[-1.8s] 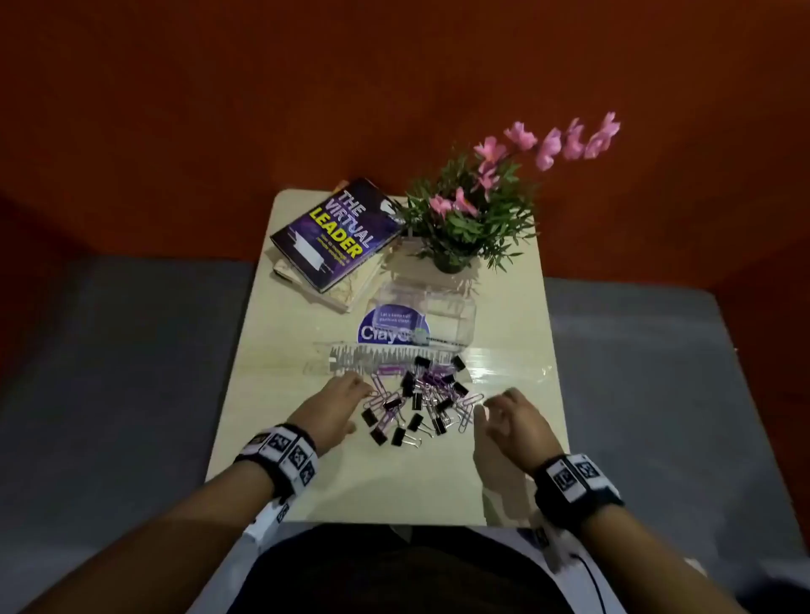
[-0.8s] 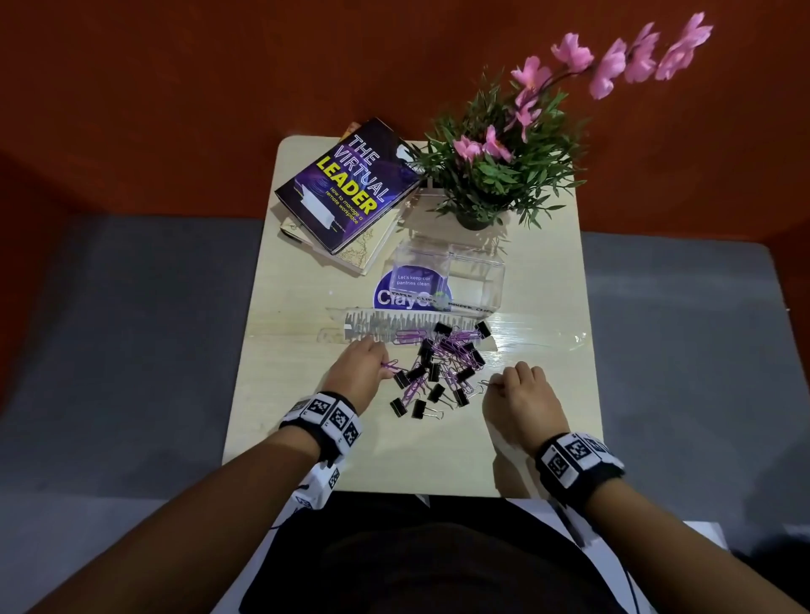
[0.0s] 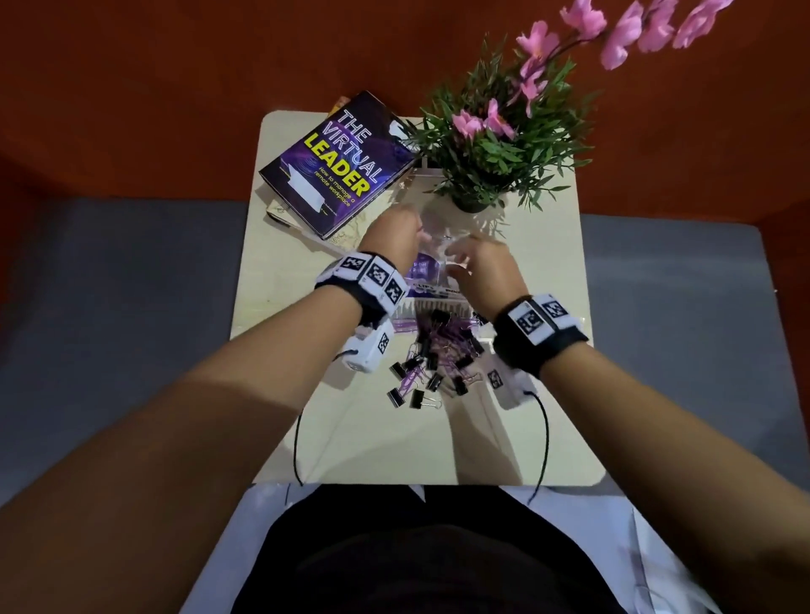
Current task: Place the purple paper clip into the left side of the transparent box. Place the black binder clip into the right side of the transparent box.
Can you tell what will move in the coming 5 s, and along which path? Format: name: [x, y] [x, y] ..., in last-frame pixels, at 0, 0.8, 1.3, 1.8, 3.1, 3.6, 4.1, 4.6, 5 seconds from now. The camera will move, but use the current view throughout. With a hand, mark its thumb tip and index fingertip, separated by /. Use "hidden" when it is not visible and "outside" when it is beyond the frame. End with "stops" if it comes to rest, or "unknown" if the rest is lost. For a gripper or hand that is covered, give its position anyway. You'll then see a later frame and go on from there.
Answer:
purple paper clips: [408, 381] [408, 381] [408, 381] [408, 381] [408, 381] [412, 373] [416, 366] [409, 363] [391, 273]
left hand: [420, 233]/[415, 235] [391, 328]/[405, 326] [440, 337]/[431, 330] [412, 275]/[402, 280] [411, 248]/[403, 250] [416, 378]/[407, 380] [414, 374]/[405, 373] [400, 378]/[403, 374] [390, 290]/[394, 282]
right hand: [446, 267]/[443, 256] [514, 348]/[510, 336] [463, 343]/[466, 343] [441, 258]/[445, 261] [454, 269]/[446, 268] [454, 353]/[466, 368] [459, 368]/[466, 369] [465, 374]/[460, 373] [462, 292]/[453, 290]

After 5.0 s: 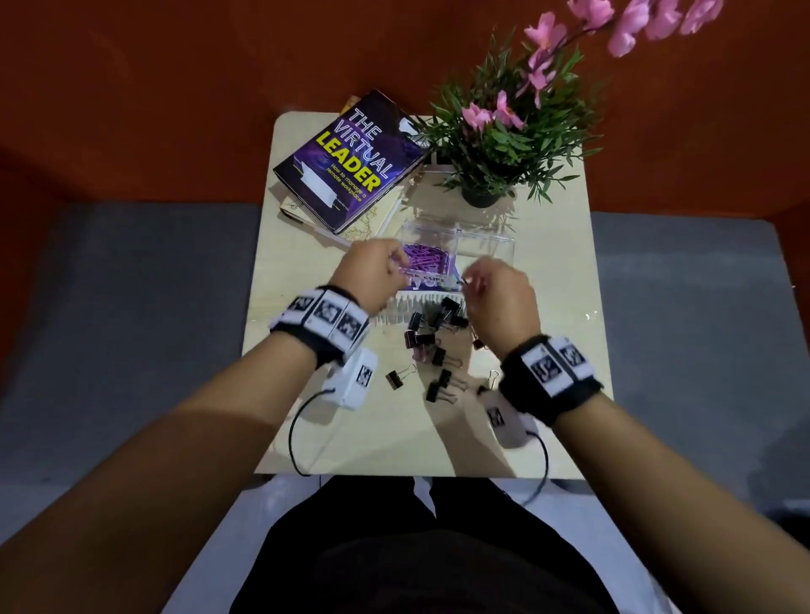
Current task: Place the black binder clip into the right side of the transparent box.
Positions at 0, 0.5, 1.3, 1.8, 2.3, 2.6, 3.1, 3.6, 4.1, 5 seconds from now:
left hand: [402, 281]/[406, 273] [426, 342]/[432, 324] [410, 354]/[403, 354] [429, 340]/[401, 340] [420, 340]/[412, 349] [432, 330]/[408, 324] [406, 353]/[399, 334] [435, 247]/[429, 240] [451, 337]/[444, 291] [440, 314]/[440, 319]
right hand: [473, 282]/[464, 280] [494, 307]/[481, 305] [505, 363]/[502, 358] [475, 359]/[474, 349] [514, 347]/[510, 343] [492, 316]/[481, 309] [490, 285]/[482, 274] [491, 339]/[487, 304] [454, 347]/[463, 321] [503, 261]/[500, 265]

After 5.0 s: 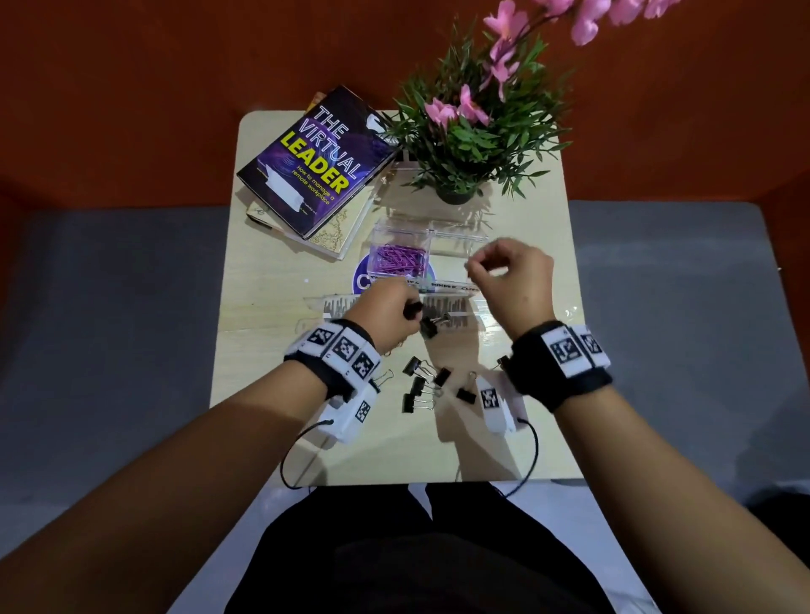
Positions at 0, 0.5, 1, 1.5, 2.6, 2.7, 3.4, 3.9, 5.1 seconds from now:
black binder clip: [409, 403] [409, 403] [409, 403] [409, 403] [410, 405] [409, 403] [405, 343] hidden hidden
black binder clip: [413, 366] [413, 366] [413, 366] [413, 366] [413, 366] [413, 366] [413, 366] [434, 355] hidden
black binder clip: [429, 328] [429, 328] [429, 328] [429, 328] [419, 336] [420, 335] [445, 297] hidden hidden
black binder clip: [411, 309] [449, 260] [442, 260] [442, 260] hidden hidden hidden hidden hidden
left hand: [413, 318]/[414, 323] [459, 269]/[464, 251] [359, 375]/[367, 364] [384, 389]/[384, 376] [414, 425]/[441, 371] [411, 418]/[437, 374] [415, 345]/[412, 345] [441, 370]/[443, 348] [473, 245]/[466, 243]
right hand: [474, 262]/[471, 267] [505, 352]/[490, 341] [492, 386]/[484, 368] [464, 420]/[458, 404] [419, 344]/[410, 331] [421, 344]/[413, 336] [445, 303]/[449, 293] [452, 361]/[451, 356] [587, 415]/[578, 405]

